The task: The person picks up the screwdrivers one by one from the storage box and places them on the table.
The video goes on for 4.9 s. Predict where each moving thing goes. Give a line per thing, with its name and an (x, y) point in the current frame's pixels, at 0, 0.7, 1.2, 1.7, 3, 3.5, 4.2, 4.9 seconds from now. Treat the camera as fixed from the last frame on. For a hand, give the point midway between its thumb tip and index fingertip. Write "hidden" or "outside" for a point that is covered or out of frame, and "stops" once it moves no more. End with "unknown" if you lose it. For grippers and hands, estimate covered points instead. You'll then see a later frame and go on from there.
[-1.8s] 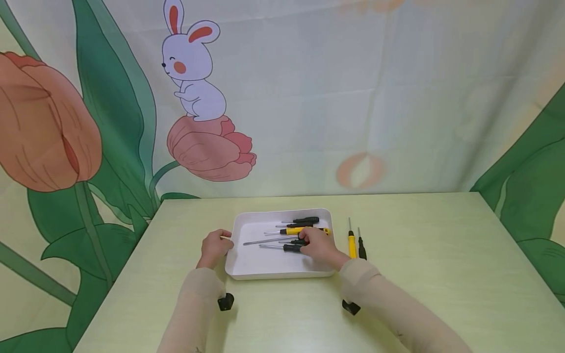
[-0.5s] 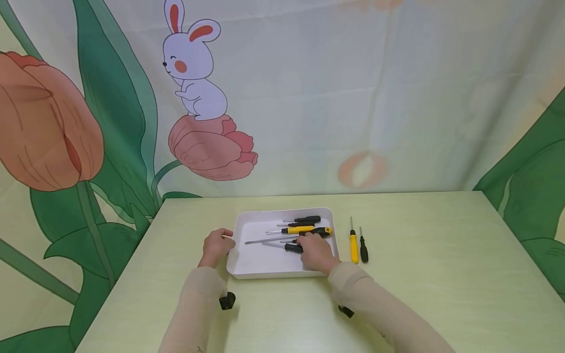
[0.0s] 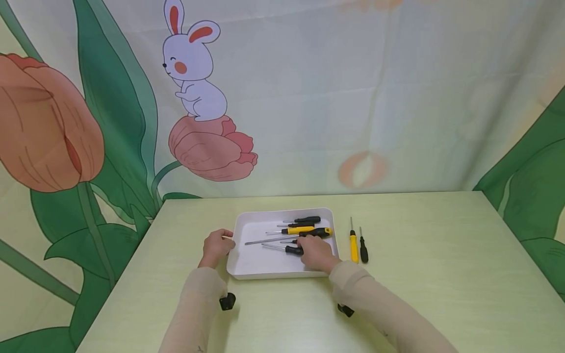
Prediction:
medium black screwdriver: (290, 250) (293, 239) (297, 236) (303, 237) (338, 228) (354, 229) (367, 230) (371, 236)
right hand: (293, 244) (297, 239) (296, 239) (300, 239) (330, 231) (342, 230) (351, 233) (355, 239)

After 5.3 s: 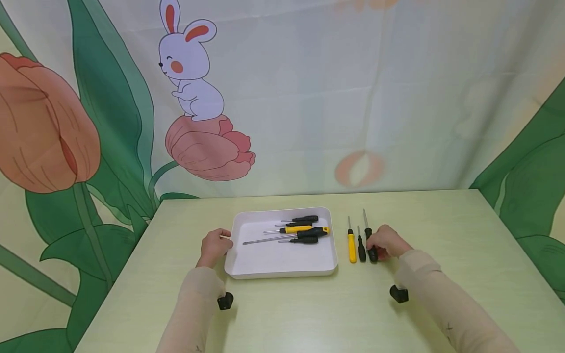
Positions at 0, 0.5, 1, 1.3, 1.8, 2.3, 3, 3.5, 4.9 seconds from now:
right hand: (354, 238) (353, 238) (353, 238) (353, 237) (354, 235) (360, 230) (362, 221) (348, 220) (304, 227)

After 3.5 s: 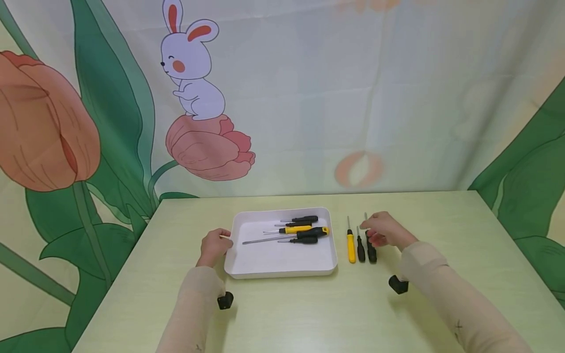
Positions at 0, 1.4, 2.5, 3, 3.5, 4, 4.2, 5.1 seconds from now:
right hand: (348, 221) (303, 228) (293, 234) (292, 234) (293, 236) (294, 239) (295, 244) (288, 240)

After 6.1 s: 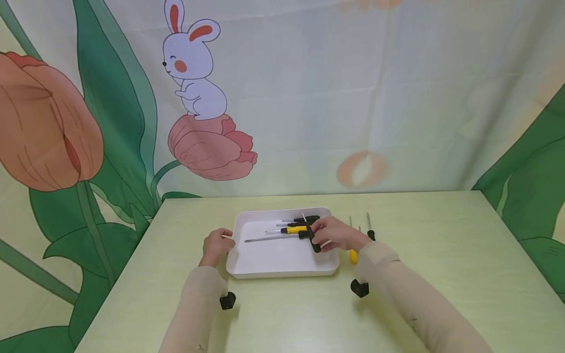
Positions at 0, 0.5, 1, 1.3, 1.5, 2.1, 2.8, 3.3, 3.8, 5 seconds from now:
small black screwdriver: (311, 233) (323, 230) (338, 223) (349, 220) (356, 221) (370, 225) (381, 235) (382, 241) stops
right hand: (302, 230) (313, 227) (327, 221) (336, 219) (342, 220) (355, 224) (363, 233) (365, 238) stops

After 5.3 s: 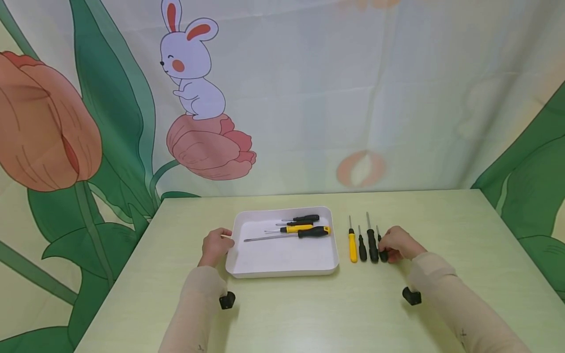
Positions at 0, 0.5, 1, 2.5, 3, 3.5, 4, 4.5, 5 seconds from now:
right hand: (364, 239) (366, 238) (366, 235) (336, 219) (319, 220) (306, 223) (302, 227) stops

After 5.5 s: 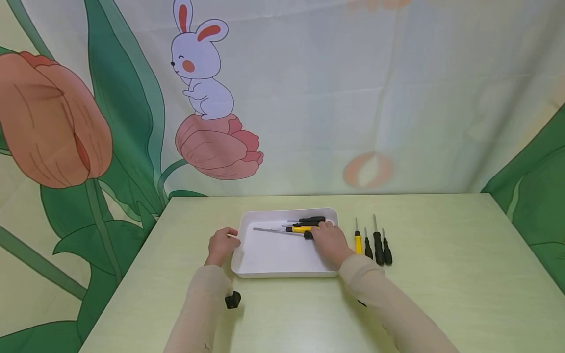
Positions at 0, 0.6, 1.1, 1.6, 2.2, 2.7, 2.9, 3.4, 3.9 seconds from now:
long black-and-yellow screwdriver: (297, 233) (296, 238) (295, 236) (292, 227) (298, 218) (307, 215) (311, 214) (323, 216) (343, 217)
right hand: (307, 228) (306, 230) (306, 229) (304, 229) (303, 231) (307, 230) (309, 230) (320, 233) (336, 232)

